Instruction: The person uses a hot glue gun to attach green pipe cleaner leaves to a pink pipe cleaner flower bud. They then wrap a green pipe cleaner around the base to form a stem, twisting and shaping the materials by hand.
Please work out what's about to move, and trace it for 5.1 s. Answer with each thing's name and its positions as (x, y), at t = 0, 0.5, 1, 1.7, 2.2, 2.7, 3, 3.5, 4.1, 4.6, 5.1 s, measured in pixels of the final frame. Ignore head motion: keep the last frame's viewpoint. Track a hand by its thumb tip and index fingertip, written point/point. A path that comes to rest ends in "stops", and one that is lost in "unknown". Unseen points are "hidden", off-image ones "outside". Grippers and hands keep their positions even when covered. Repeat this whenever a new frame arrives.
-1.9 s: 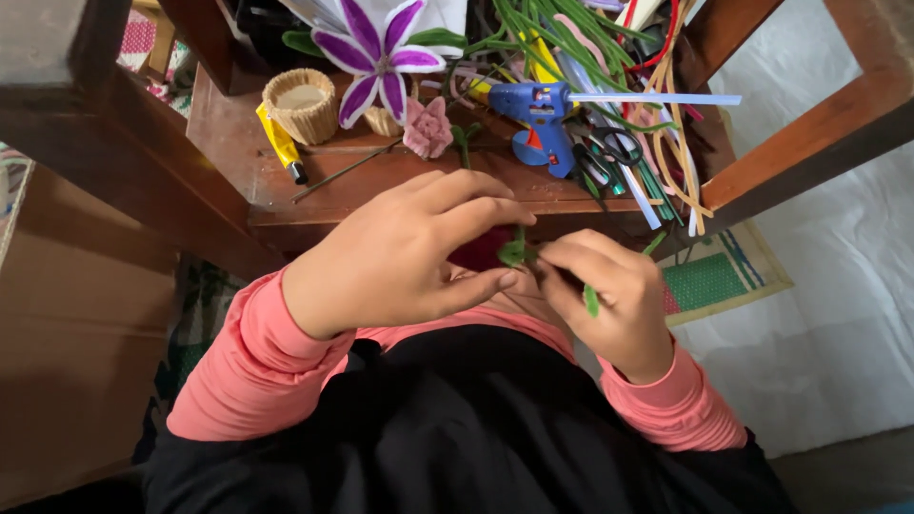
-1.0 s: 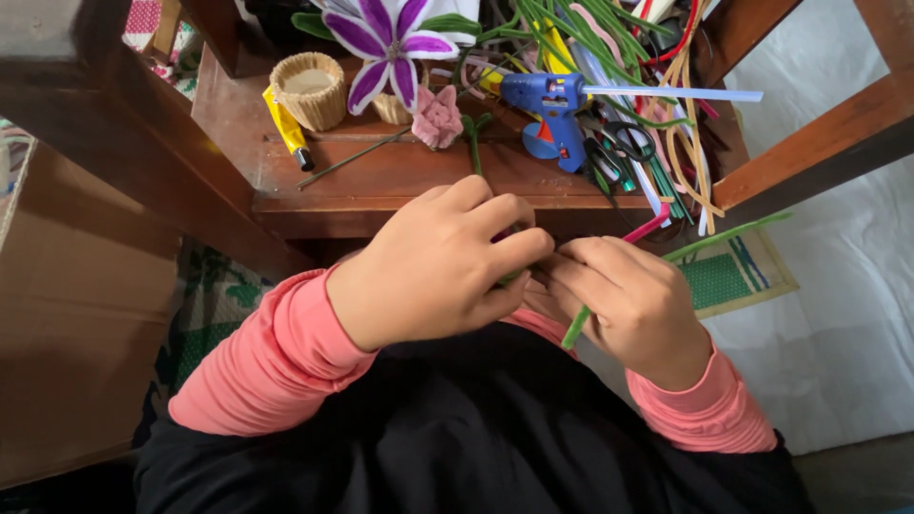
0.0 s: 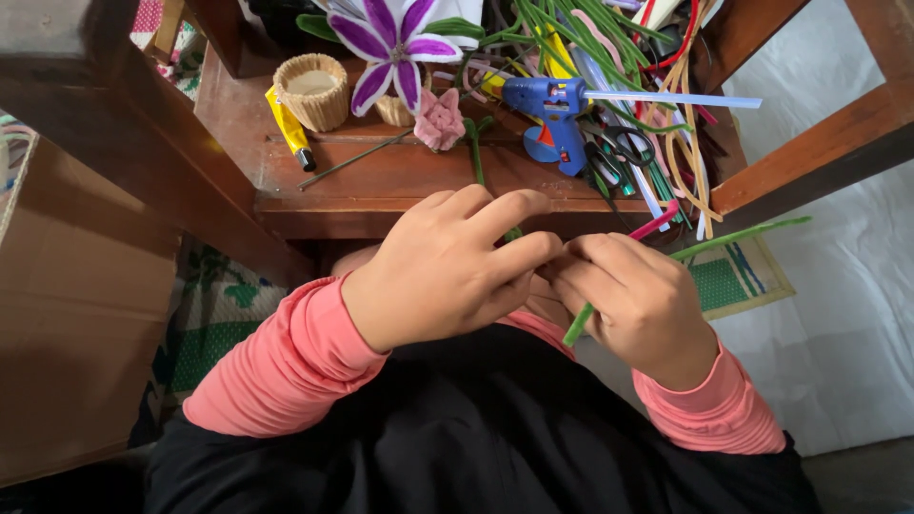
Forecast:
dark pink pipe cleaner flower bud with green sepals: (517, 246) (514, 236) (502, 214) (530, 265) (533, 267) (536, 268) (537, 267) (543, 267) (541, 268) (537, 278) (538, 295)
long green pipe cleaner: (578, 324) (583, 308) (698, 371) (588, 265) hidden hidden hidden hidden hidden hidden (571, 257)
left hand: (536, 260)/(544, 247) (539, 252)/(533, 241) (515, 202)/(515, 200) (533, 235)/(536, 224) (537, 240)/(539, 228) (535, 233)/(539, 229) (536, 231)/(540, 233) (537, 246)/(545, 235) (530, 241)/(538, 232) (530, 245)/(540, 245) (539, 263)/(545, 265)
right hand: (553, 260)/(562, 279) (557, 257)/(562, 250) (742, 468)/(683, 446) (609, 264)/(570, 218) (556, 256)/(561, 245) (552, 244)/(555, 238) (549, 247)/(541, 228) (551, 251)/(549, 232) (555, 238)/(548, 233) (557, 255)/(546, 236) (560, 263)/(560, 265)

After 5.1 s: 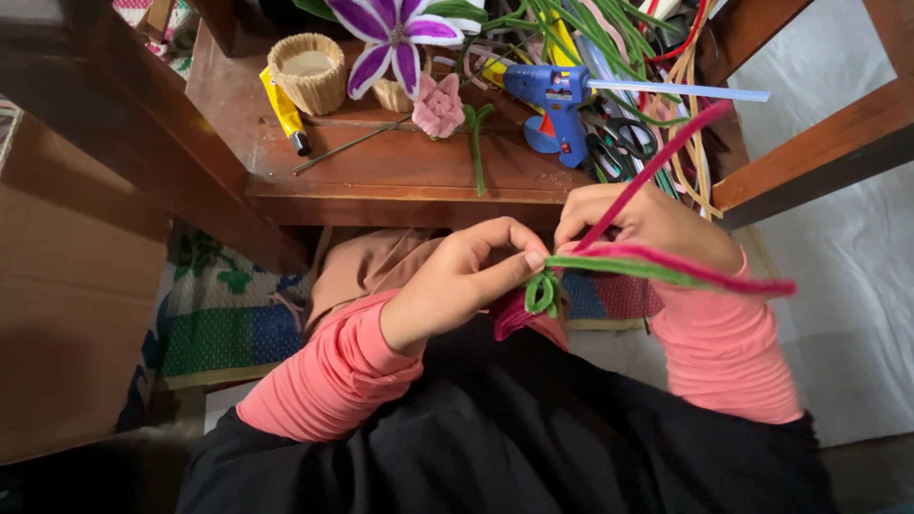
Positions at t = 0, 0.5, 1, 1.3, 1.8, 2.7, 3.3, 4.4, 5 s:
dark pink pipe cleaner flower bud with green sepals: (537, 290) (542, 291) (532, 269) (518, 247) (524, 222) (534, 234) (537, 265) (515, 307) (523, 251)
long green pipe cleaner: (571, 251) (559, 264) (724, 119) (730, 244) (541, 236) (545, 248) hidden hidden hidden
left hand: (539, 257)/(545, 259) (547, 271)/(544, 267) (533, 255)/(530, 247) (530, 237)/(526, 229) (515, 212)/(514, 209) (529, 243)/(528, 233) (530, 240)/(533, 231) (515, 283)/(512, 256) (528, 200)/(528, 154)
right hand: (561, 257)/(560, 260) (550, 254)/(568, 251) (563, 250)/(588, 249) (552, 277)/(556, 289) (544, 258)/(554, 237) (539, 238)/(546, 231) (547, 249)/(552, 254) (520, 288)/(522, 276) (543, 231)/(551, 229)

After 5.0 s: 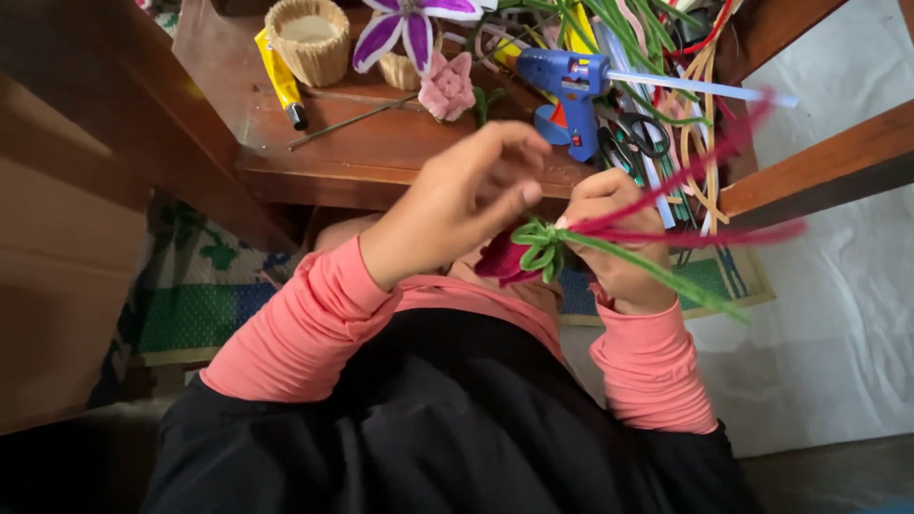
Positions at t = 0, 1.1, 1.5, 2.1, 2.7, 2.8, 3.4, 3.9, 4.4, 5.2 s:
dark pink pipe cleaner flower bud with green sepals: (531, 247) (544, 174) (537, 169) (529, 178) (532, 220) (534, 226) (535, 216) (541, 172) stops
long green pipe cleaner: hidden (651, 280) hidden hidden (602, 210) (603, 213) (608, 222) hidden hidden (557, 258)
left hand: (544, 194)/(547, 145) (531, 186)/(533, 176) (523, 191)/(530, 163) (524, 171)/(517, 157) (532, 200)/(533, 186) (535, 207)/(534, 199) (543, 201)/(523, 193) (553, 171)/(545, 131) (544, 190)/(552, 146) (540, 193)/(551, 147)
right hand: (554, 228)/(562, 226) (563, 199)/(567, 191) (547, 184)/(547, 178) (546, 187)/(551, 184) (556, 199)/(560, 197) (558, 203)/(561, 199) (560, 212)/(559, 206) (550, 175)/(552, 168) (561, 172)/(564, 166) (555, 181)/(566, 168)

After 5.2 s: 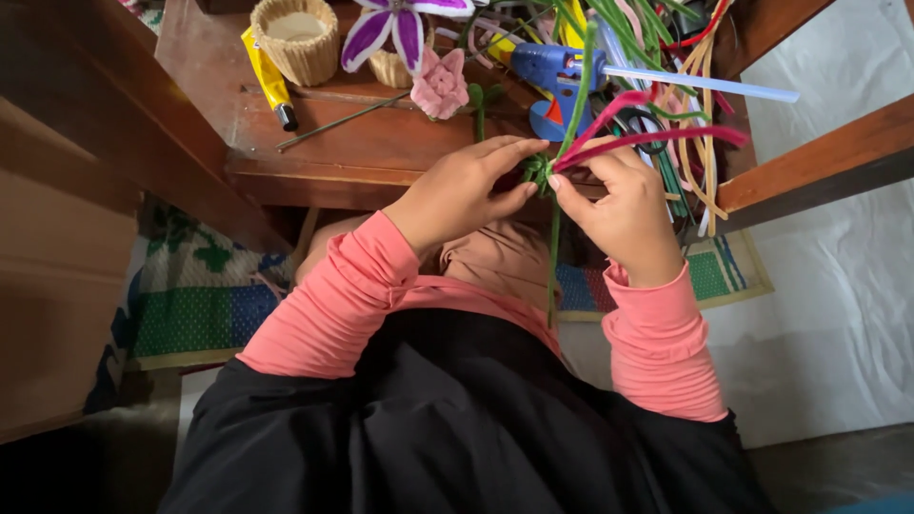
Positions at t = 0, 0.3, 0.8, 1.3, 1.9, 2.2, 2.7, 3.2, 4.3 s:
dark pink pipe cleaner flower bud with green sepals: (534, 171) (535, 172) (529, 162) (522, 160) (522, 173) (516, 168) (513, 170) (508, 168) (508, 178)
long green pipe cleaner: (554, 257) (556, 243) (577, 254) (612, 228) (660, 191) (625, 170) (604, 163) (620, 153) (609, 161)
left hand: (536, 191)/(548, 144) (538, 188)/(549, 142) (530, 184)/(535, 136) (529, 147)/(518, 133) (531, 157)/(524, 156) (520, 149)/(512, 148) (516, 151)/(508, 152) (507, 149)/(501, 149) (512, 168)/(504, 158)
right hand: (551, 178)/(563, 164) (548, 171)/(556, 163) (552, 175)/(555, 150) (544, 169)/(537, 154) (540, 154)/(543, 146) (553, 163)/(554, 152) (581, 164)/(575, 180) (559, 175)/(563, 177) (534, 180)/(540, 171)

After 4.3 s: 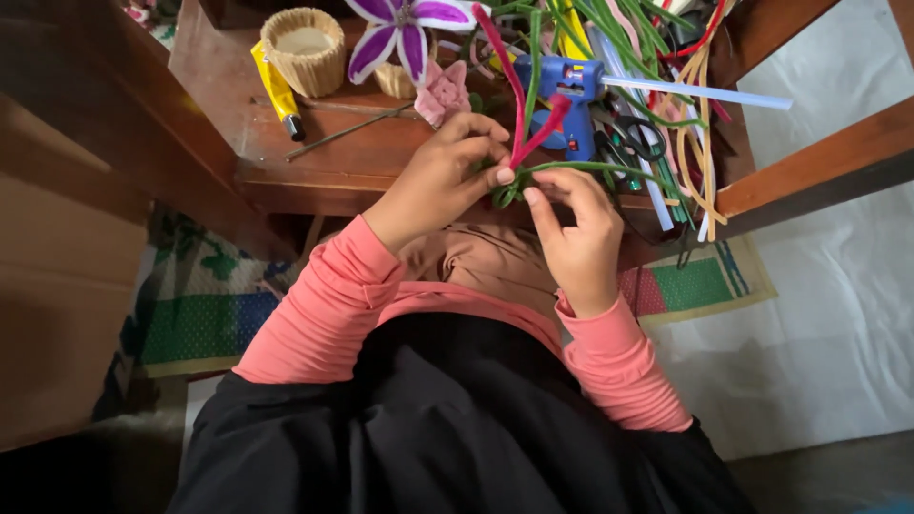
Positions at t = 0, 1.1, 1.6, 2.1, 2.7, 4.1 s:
dark pink pipe cleaner flower bud with green sepals: (508, 186) (532, 284) (556, 285) (568, 264) (559, 246) (536, 163)
long green pipe cleaner: (607, 167) (547, 163) (415, 207) hidden hidden (527, 211)
left hand: (512, 176)/(505, 165) (521, 260)/(517, 235) (518, 261)/(524, 248) (535, 287)/(555, 262) (528, 242)/(519, 226) (503, 176)/(495, 172)
right hand: (534, 187)/(540, 178) (532, 303)/(539, 252) (590, 289)/(554, 257) (546, 282)/(547, 251) (568, 261)/(544, 212) (532, 221)/(536, 214)

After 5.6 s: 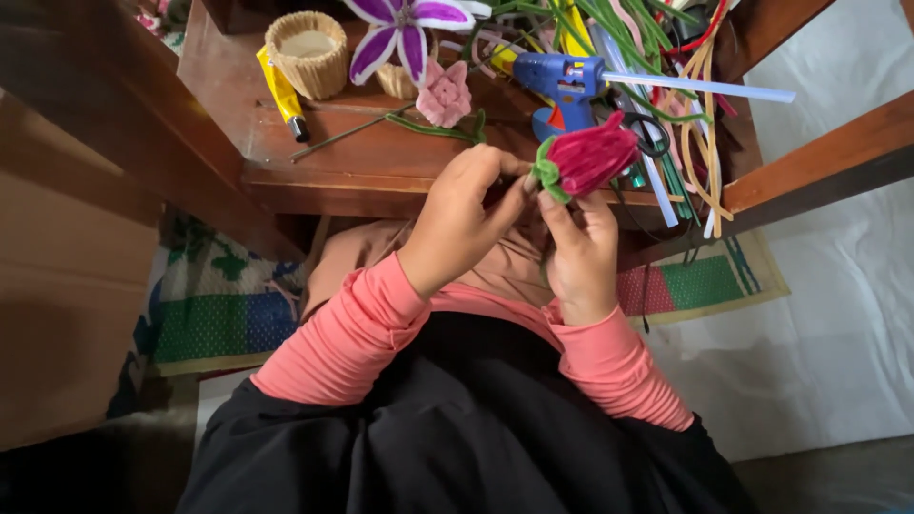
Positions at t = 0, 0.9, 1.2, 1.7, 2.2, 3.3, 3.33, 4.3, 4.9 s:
dark pink pipe cleaner flower bud with green sepals: (574, 161) (547, 152) (531, 160) (518, 173) (510, 199) (500, 203) (498, 202) (515, 225) (523, 242)
long green pipe cleaner: (568, 228) (573, 260) (576, 255) (572, 207) (565, 210) (631, 289) (628, 286) (553, 212) (553, 223)
left hand: (530, 180)/(525, 173) (501, 176)/(504, 158) (490, 175)/(484, 121) (526, 203)/(503, 124) (526, 228)/(536, 162) (507, 209)/(501, 198) (504, 208)/(503, 196) (522, 217)/(528, 203) (537, 220)/(550, 224)
right hand: (538, 192)/(542, 170) (544, 191)/(554, 200) (533, 204)/(540, 203) (528, 222)/(543, 203) (536, 225)/(543, 220) (562, 272)/(550, 253) (567, 263)/(554, 248) (564, 215)/(556, 208) (556, 227)/(557, 199)

